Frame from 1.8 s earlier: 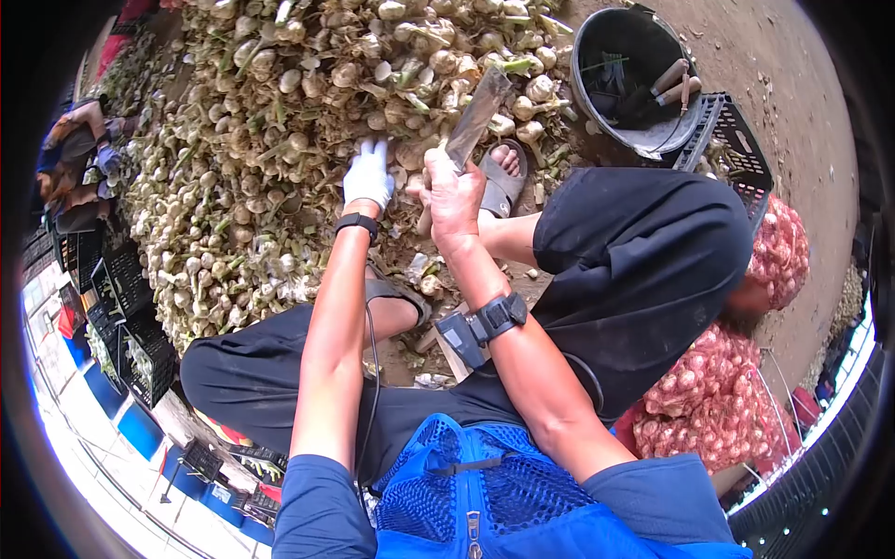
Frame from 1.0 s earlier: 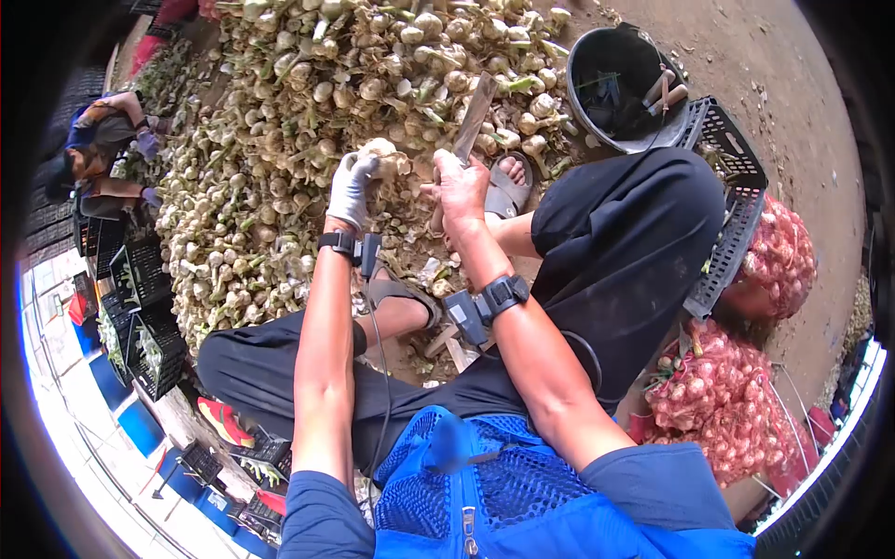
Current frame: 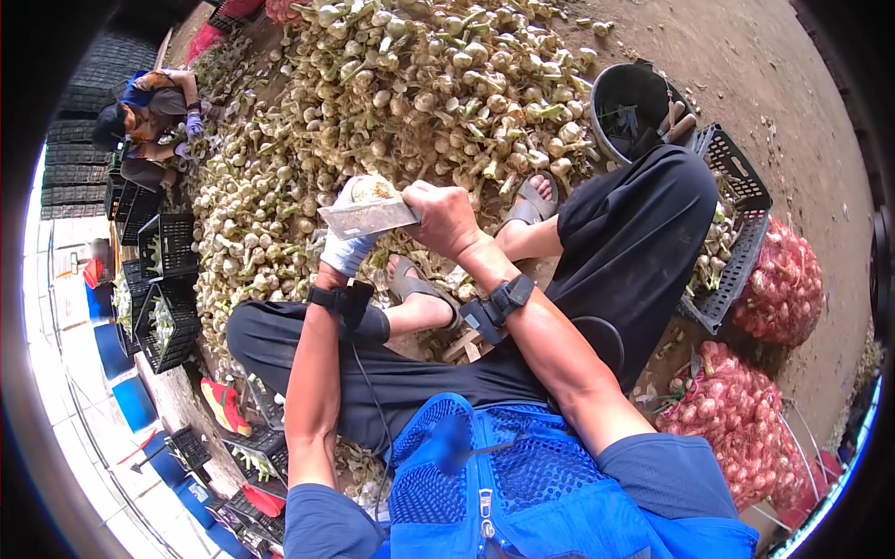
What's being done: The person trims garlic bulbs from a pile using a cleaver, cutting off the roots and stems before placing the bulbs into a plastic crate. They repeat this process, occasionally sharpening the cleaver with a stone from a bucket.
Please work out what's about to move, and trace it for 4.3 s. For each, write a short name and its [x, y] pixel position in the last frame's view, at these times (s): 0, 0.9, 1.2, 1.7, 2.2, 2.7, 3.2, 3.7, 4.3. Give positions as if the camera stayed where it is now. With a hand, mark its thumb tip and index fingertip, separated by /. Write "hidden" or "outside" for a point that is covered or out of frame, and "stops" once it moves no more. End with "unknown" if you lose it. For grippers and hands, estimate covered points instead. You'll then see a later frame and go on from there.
cleaver with wooden handle: [382, 215] [449, 138] [421, 141] [478, 149] [515, 156] [535, 142] [528, 135] [411, 158] [379, 219]
garlic bulb with pale stem: [371, 193] [359, 168] [328, 176] [309, 187] hidden hidden hidden hidden hidden
garlic bulb with green stem: hidden hidden hidden hidden hidden hidden [441, 165] [370, 175] [368, 194]
left hand: [391, 212]/[376, 182] [364, 181]/[360, 148] [334, 187]/[334, 162] [275, 197]/[299, 172] [397, 171]/[392, 162] [482, 212]/[475, 192] [449, 165]/[448, 161] [391, 184]/[378, 166] [389, 210]/[378, 185]
right hand: [404, 219]/[409, 205] [418, 168]/[416, 182] [404, 176]/[408, 185] [434, 228]/[442, 230] [489, 165]/[488, 172] [503, 148]/[504, 155] [496, 148]/[494, 156] [423, 179]/[432, 180] [403, 217]/[410, 206]

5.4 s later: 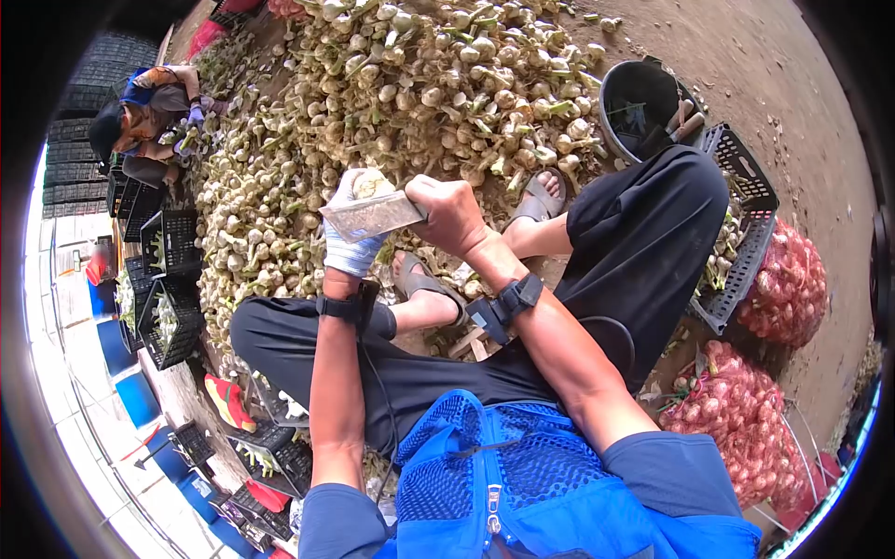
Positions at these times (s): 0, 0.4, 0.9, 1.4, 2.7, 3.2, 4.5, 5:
cleaver with wooden handle: [386, 214] [454, 165] [394, 202] [406, 199] [424, 203] [520, 139] [501, 121] [399, 186]
garlic bulb with green stem: [369, 187] [378, 197] [379, 177] [382, 181] [358, 221] hidden hidden hidden
garlic bulb with stem: hidden hidden hidden hidden hidden hidden [454, 150] [368, 173]
left hand: [404, 206]/[381, 181] [412, 203]/[383, 176] [416, 201]/[385, 166] [408, 203]/[396, 182] [360, 200]/[361, 191] [360, 151]/[357, 143] [437, 179]/[423, 150] [399, 195]/[378, 158]
right hand: [409, 213]/[415, 201] [455, 184]/[464, 188] [413, 207]/[425, 193] [425, 192]/[435, 187] [410, 218]/[416, 218] [488, 151]/[484, 161] [472, 136]/[462, 152] [416, 196]/[431, 186]

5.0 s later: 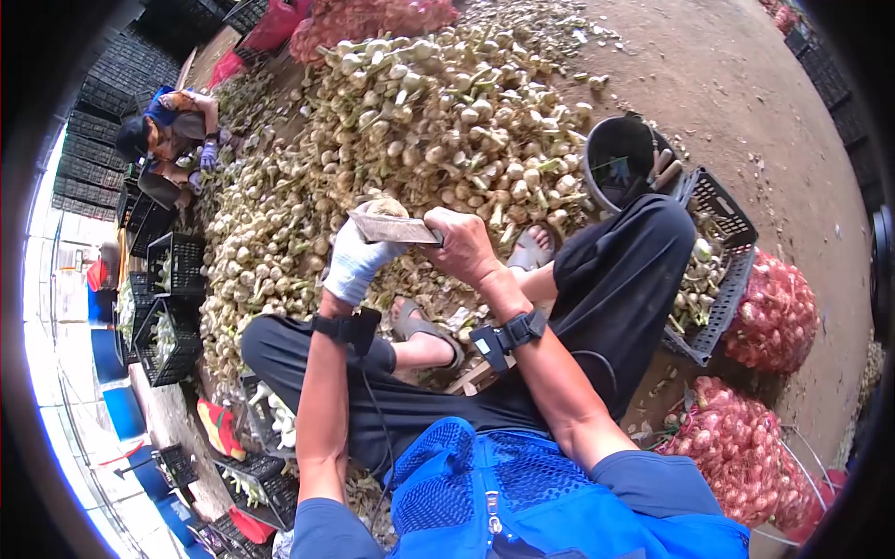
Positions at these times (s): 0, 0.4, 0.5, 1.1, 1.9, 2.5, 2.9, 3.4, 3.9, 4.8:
cleaver with wooden handle: [406, 231] [399, 249] [401, 249] [493, 194] [403, 223] [476, 221] [481, 215] [494, 194] [386, 246] [441, 202]
garlic bulb with stem: [380, 217] [386, 226] [387, 228] [391, 240] [356, 244] hidden hidden hidden hidden hidden
garlic bulb with stem: hidden hidden hidden hidden hidden hidden [432, 157] [431, 155] [380, 226] [381, 222]
left hand: [405, 237]/[389, 205] [412, 251]/[393, 214] [411, 254]/[396, 216] [417, 260]/[389, 216] [368, 239]/[362, 230] [321, 173]/[325, 167] [444, 162]/[422, 160] [435, 166]/[433, 149] [399, 245]/[388, 220] [401, 231]/[384, 203]
right hand: [419, 240]/[432, 232] [412, 251]/[424, 238] [415, 247]/[426, 238] [478, 218]/[477, 226] [410, 236]/[421, 238] [457, 233]/[455, 241] [464, 226]/[463, 235] [475, 209]/[474, 219] [410, 252]/[416, 239] [423, 226]/[422, 238]

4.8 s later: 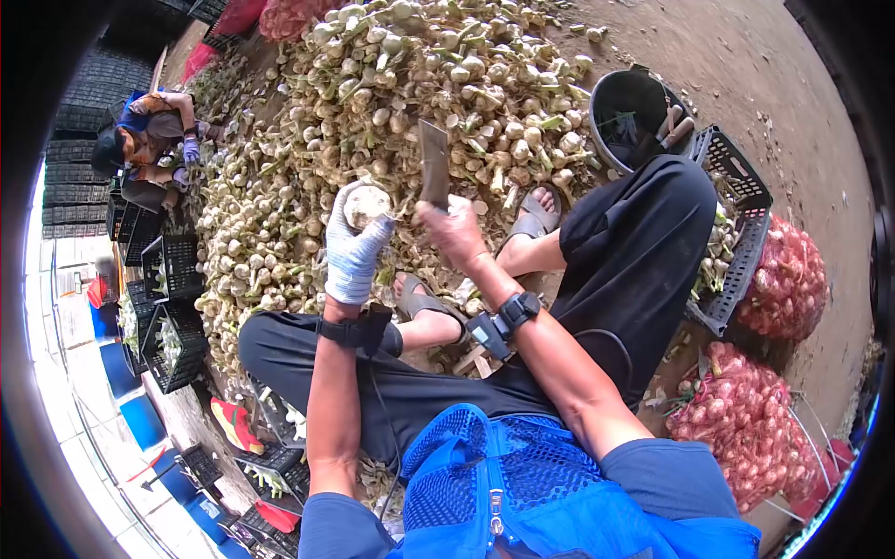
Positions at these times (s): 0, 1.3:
cleaver with wooden handle: [435, 175] [463, 195]
left hand: [392, 216]/[370, 184] [343, 157]/[339, 153]
right hand: [417, 203]/[418, 216] [447, 216]/[448, 223]

